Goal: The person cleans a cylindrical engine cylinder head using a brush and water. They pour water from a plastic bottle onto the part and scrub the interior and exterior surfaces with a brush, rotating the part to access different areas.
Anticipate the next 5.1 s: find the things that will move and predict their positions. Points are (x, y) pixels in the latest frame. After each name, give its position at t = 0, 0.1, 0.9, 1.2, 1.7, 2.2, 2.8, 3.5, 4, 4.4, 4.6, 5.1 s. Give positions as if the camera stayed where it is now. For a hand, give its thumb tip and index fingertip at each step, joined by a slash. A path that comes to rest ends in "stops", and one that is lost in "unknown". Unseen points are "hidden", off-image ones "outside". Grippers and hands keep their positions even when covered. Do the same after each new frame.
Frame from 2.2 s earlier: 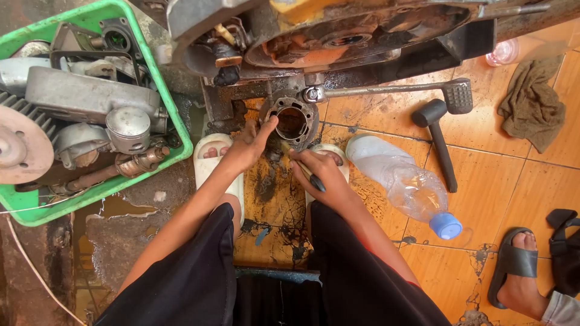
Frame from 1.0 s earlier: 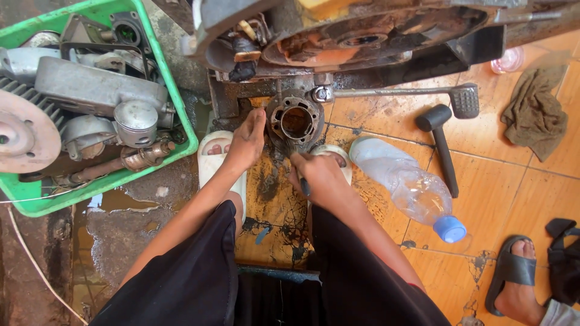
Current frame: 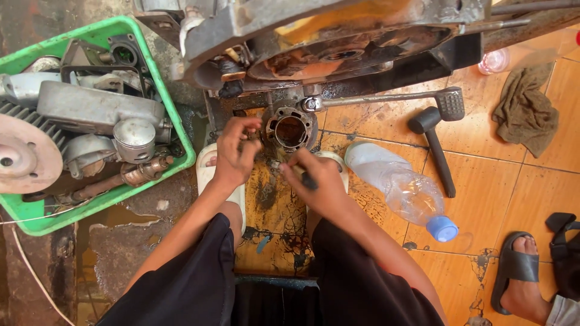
small cleaning brush: (292, 169) (294, 154) (290, 138) (279, 139) (278, 134) (278, 134) (278, 133) (279, 134) (282, 136) (275, 135) (276, 134) (278, 131)
clear plastic bottle with blue cap: (399, 187) (399, 187) (395, 182) (399, 165) (376, 172) (402, 163) (406, 169) (410, 151) (420, 150) (460, 198) (442, 194) (423, 194)
left hand: (256, 138)/(262, 121) (270, 159)/(284, 141) (284, 146)/(277, 139) (275, 148)/(268, 143) (273, 145)/(265, 140) (272, 145)/(264, 141) (271, 144)/(264, 141) (272, 143)/(266, 139) (274, 146)/(268, 142) (269, 146)/(262, 142) stops
right hand: (286, 168)/(288, 167) (294, 155)/(298, 154) (353, 184)/(389, 179) (371, 166)/(412, 155) (344, 167)/(383, 153) (352, 160)/(414, 156) (360, 168)/(414, 162) (361, 154)/(413, 147) (366, 146)/(429, 166) (388, 159)/(445, 158) (387, 196)/(432, 173) (380, 210)/(404, 187)

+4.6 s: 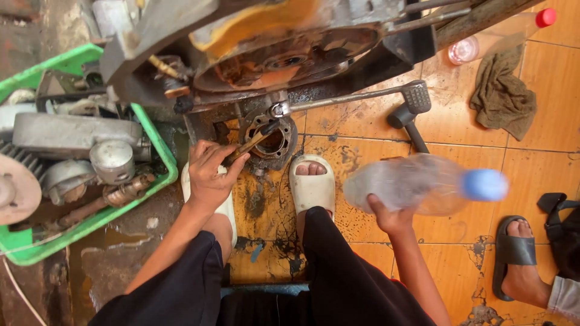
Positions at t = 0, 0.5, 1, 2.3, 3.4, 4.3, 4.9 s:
small cleaning brush: (251, 142) (252, 139) (252, 137) (248, 135) (242, 138) (236, 140) (235, 139)
clear plastic bottle with blue cap: (417, 186) (399, 186) (354, 172) (343, 162) (350, 151) (351, 140) (350, 165)
right hand: (368, 193)/(408, 166) (362, 208)/(384, 182) (336, 199)/(361, 164) (333, 177)/(345, 151) (338, 162)/(349, 139) (340, 148)/(343, 123) (341, 175)/(352, 152)

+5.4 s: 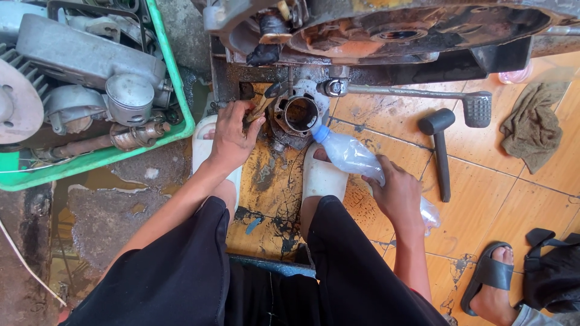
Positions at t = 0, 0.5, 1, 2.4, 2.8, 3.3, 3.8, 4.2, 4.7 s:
small cleaning brush: (262, 104) (261, 104) (260, 101) (263, 102) (262, 102) (261, 104) (262, 104) (261, 103) (268, 117)
clear plastic bottle with blue cap: (372, 172) (355, 181) (347, 193) (362, 185) (372, 181) (377, 173) (388, 141) (387, 138) (437, 161)
right hand: (363, 178)/(376, 157) (347, 191)/(361, 170) (340, 201)/(350, 178) (353, 194)/(366, 171) (366, 188)/(381, 170) (371, 178)/(388, 161) (377, 151)/(392, 129) (376, 146)/(389, 121) (414, 154)/(459, 165)

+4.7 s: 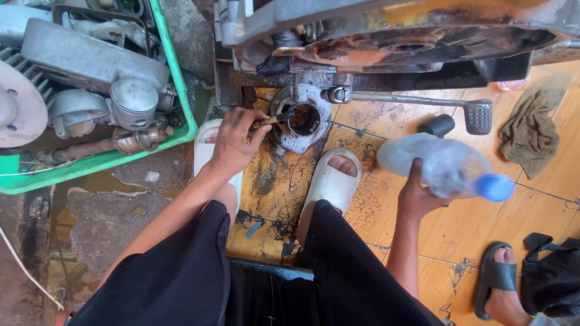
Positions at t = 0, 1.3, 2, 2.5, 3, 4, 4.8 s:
small cleaning brush: (271, 120) (348, 146) (339, 168) (345, 167) (356, 158) (299, 111) (287, 114)
clear plastic bottle with blue cap: (439, 166) (440, 196) stops
metal engine cylinder: (302, 120) (307, 121) (306, 118) (303, 118) (302, 119) (286, 118) (291, 121)
left hand: (269, 126)/(263, 118) (327, 127)/(326, 102) (330, 120)/(325, 100) (318, 130)/(319, 101) (304, 117)/(314, 81) (301, 137)/(264, 73) (295, 151)/(269, 80)
right hand: (416, 159)/(461, 170) (347, 148)/(344, 140) (337, 163)/(331, 160) (341, 160)/(338, 156) (354, 156)/(349, 151) (291, 109)/(287, 104) (279, 117)/(282, 113)

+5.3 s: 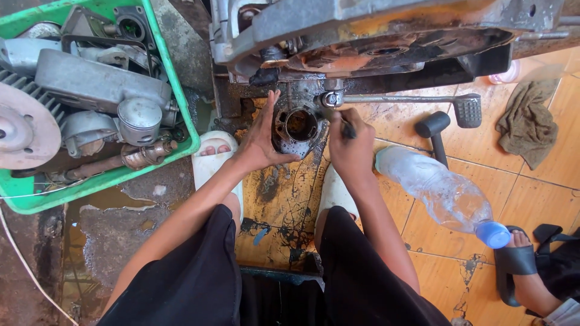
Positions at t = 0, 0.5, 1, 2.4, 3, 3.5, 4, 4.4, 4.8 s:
small cleaning brush: (338, 121) (284, 165) (316, 174) (302, 176) (291, 166) (284, 144) (281, 139) (289, 123) (284, 138)
left hand: (302, 160)/(271, 93) (292, 170)/(270, 97) (299, 171)/(281, 96) (290, 168)/(277, 102) (291, 165)/(265, 101) (291, 165)/(271, 104) (292, 161)/(268, 106) stops
right hand: (338, 117)/(329, 123) (285, 173)/(286, 171) (314, 182)/(313, 174) (300, 178)/(297, 177) (288, 166)/(289, 162) (283, 146)/(281, 144) (275, 141)/(275, 141) (284, 118)/(282, 122) (280, 140)/(277, 142)

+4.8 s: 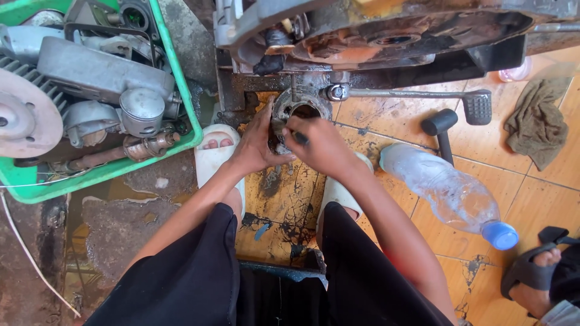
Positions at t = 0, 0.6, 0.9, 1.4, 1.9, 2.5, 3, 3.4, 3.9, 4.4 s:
small cleaning brush: (288, 132) (291, 166) (326, 160) (308, 131) (306, 131) (310, 129) (305, 125) (314, 136) (310, 131) (308, 132)
left hand: (296, 158)/(272, 101) (295, 158)/(273, 102) (298, 157)/(274, 98) (311, 151)/(293, 86) (302, 135)/(301, 88) (310, 142)/(299, 87) (305, 141)/(298, 87) (308, 141)/(298, 87) (307, 140)/(298, 86) (304, 138)/(297, 88)
right hand: (283, 133)/(281, 135) (288, 171)/(288, 165) (320, 159)/(322, 161) (305, 131)/(305, 132) (293, 132)/(296, 135) (302, 126)/(304, 124) (298, 121)/(304, 122) (308, 142)/(306, 138) (300, 134)/(297, 131) (300, 131)/(301, 138)

